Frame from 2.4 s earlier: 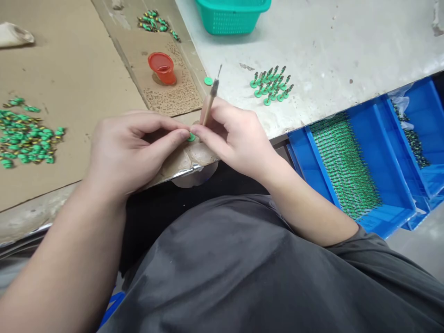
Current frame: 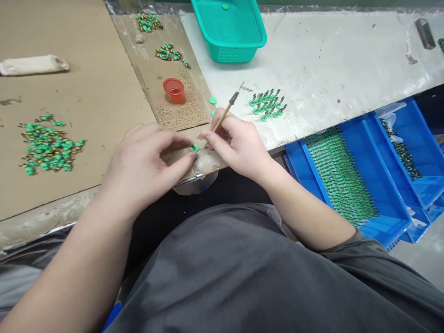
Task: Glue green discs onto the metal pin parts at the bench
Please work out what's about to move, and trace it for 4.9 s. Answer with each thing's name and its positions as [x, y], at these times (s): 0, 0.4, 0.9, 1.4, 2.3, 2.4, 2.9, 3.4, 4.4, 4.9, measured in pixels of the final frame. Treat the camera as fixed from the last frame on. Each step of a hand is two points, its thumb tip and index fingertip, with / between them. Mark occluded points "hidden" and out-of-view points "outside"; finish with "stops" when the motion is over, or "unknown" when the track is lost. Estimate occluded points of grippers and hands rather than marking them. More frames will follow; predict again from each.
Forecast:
wooden glue stick with needle tip: [224, 117] [210, 116] [204, 116] [195, 113] [234, 127] [236, 125] [236, 126] [239, 126] [310, 162] [312, 147]
green disc with metal pin part: [196, 148] [197, 148] [196, 147] [195, 148] [187, 166] [183, 168] [165, 174] [166, 165] [273, 111] [292, 108]
left hand: [190, 152]/[190, 148] [192, 149]/[192, 149] [193, 149]/[190, 150] [190, 149]/[189, 152] [173, 147]/[178, 166] [167, 148]/[173, 172] [162, 141]/[161, 181] [160, 119]/[155, 172] [266, 110]/[257, 116] [292, 151]/[275, 153]

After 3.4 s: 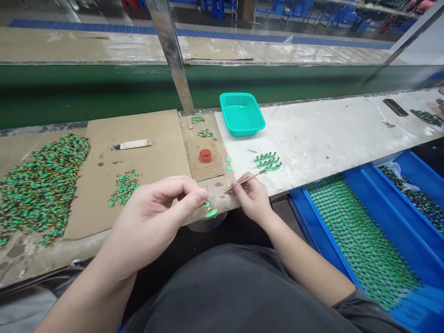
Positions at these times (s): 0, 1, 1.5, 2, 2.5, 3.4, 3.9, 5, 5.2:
wooden glue stick with needle tip: [247, 179] [306, 208] [303, 197] [242, 218] [118, 267] [125, 273] [132, 278] [133, 276] [129, 278]
green disc with metal pin part: [210, 211] [273, 168] [283, 169] hidden hidden hidden hidden hidden hidden
craft knife with white wrapped handle: [133, 144] [133, 144] [133, 144] [133, 144] [137, 150] [175, 242] [178, 250] [172, 251] [170, 257]
left hand: [208, 189]/[199, 212] [267, 167]/[262, 169] [286, 199]/[275, 199] [245, 240]/[239, 238] [97, 280]/[137, 260] [119, 264]/[140, 276] [129, 274]/[145, 292] [127, 276]/[140, 297] [124, 276]/[142, 294]
right hand: [231, 182]/[236, 188] [293, 206]/[291, 213] [293, 196]/[289, 204] [236, 224]/[238, 233] [109, 156]/[117, 147] [146, 255]/[150, 256] [149, 259]/[160, 267] [145, 263]/[153, 272] [144, 266]/[153, 274]

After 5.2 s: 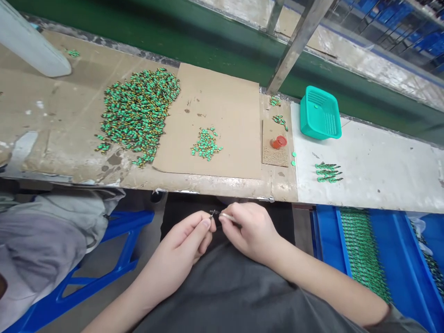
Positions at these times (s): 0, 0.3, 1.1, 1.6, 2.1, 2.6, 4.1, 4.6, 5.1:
wooden glue stick with needle tip: [210, 220] [212, 222] [215, 220] [216, 219] [217, 219] [217, 219] [222, 221] stops
craft knife with white wrapped handle: [227, 216] [233, 213] [233, 214] [234, 214] [233, 216] [233, 218] [239, 221] [240, 216] [237, 221]
left hand: [216, 217]/[212, 237] [217, 218]/[213, 238] [221, 220]/[212, 239] [222, 220]/[213, 238] [224, 221]/[215, 236] [223, 221]/[214, 234] [228, 223]/[218, 239] stops
right hand: [225, 215]/[227, 225] [226, 214]/[229, 225] [229, 216]/[232, 226] [230, 216]/[233, 226] [230, 216]/[235, 227] [231, 216]/[235, 227] [233, 219]/[236, 227] [234, 217]/[237, 225] [232, 220]/[236, 228]

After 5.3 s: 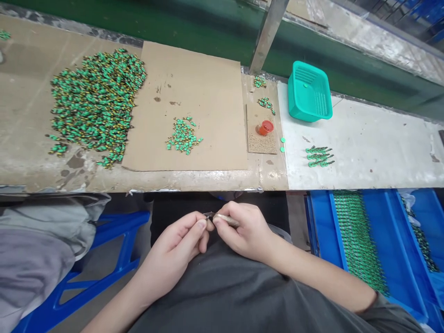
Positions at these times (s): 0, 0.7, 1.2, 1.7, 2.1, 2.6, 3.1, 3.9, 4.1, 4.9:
wooden glue stick with needle tip: [206, 219] [196, 237] [191, 242] [195, 238] [198, 234] [198, 234] [200, 232] [200, 233] [199, 235] [206, 220]

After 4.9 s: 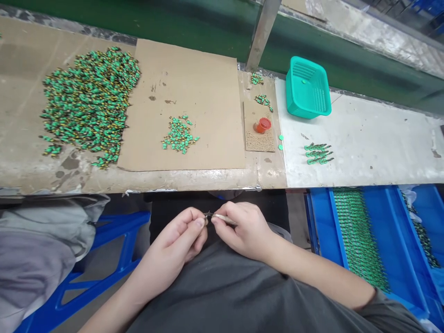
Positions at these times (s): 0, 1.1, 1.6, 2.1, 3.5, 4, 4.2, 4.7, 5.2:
wooden glue stick with needle tip: [204, 220] [206, 220] [199, 219] hidden [353, 170] [357, 167] [355, 170] [352, 171] [363, 189]
craft knife with white wrapped handle: [223, 217] [226, 214] [244, 196] [345, 129] [353, 131] stops
left hand: [208, 216]/[201, 235] [209, 218]/[203, 233] [201, 221]/[199, 222] unknown
right hand: [215, 216]/[220, 224] [217, 217]/[221, 224] [250, 195]/[253, 197] [382, 104]/[386, 100] [345, 154]/[337, 154] [354, 150]/[343, 151] [354, 151]/[340, 154] [354, 153]/[339, 156] [360, 164]/[343, 167]

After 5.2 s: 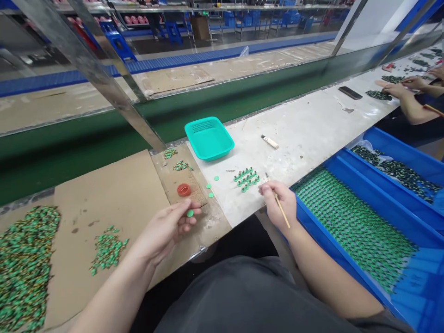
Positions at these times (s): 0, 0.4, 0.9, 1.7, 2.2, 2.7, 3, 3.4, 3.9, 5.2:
wooden glue stick with needle tip: [279, 203] [221, 239] [212, 240] [214, 250] [213, 251] [214, 250] [214, 245] [213, 242] [214, 244] [215, 188]
flat green disc: [190, 214] [191, 230] [187, 236] [184, 258] [182, 265] [184, 265] [189, 259] [185, 253] [189, 250] hidden
left hand: [197, 198]/[198, 206] [178, 226]/[196, 218] [183, 239]/[193, 219] [180, 266]/[181, 274] unknown
right hand: [264, 186]/[258, 192] [199, 232]/[193, 231] [190, 235]/[188, 238] [164, 293]/[186, 260] [161, 295]/[188, 263] [167, 293]/[190, 263] [172, 283]/[191, 258] [171, 277]/[186, 254] [177, 258]/[193, 251] [210, 186]/[207, 189]

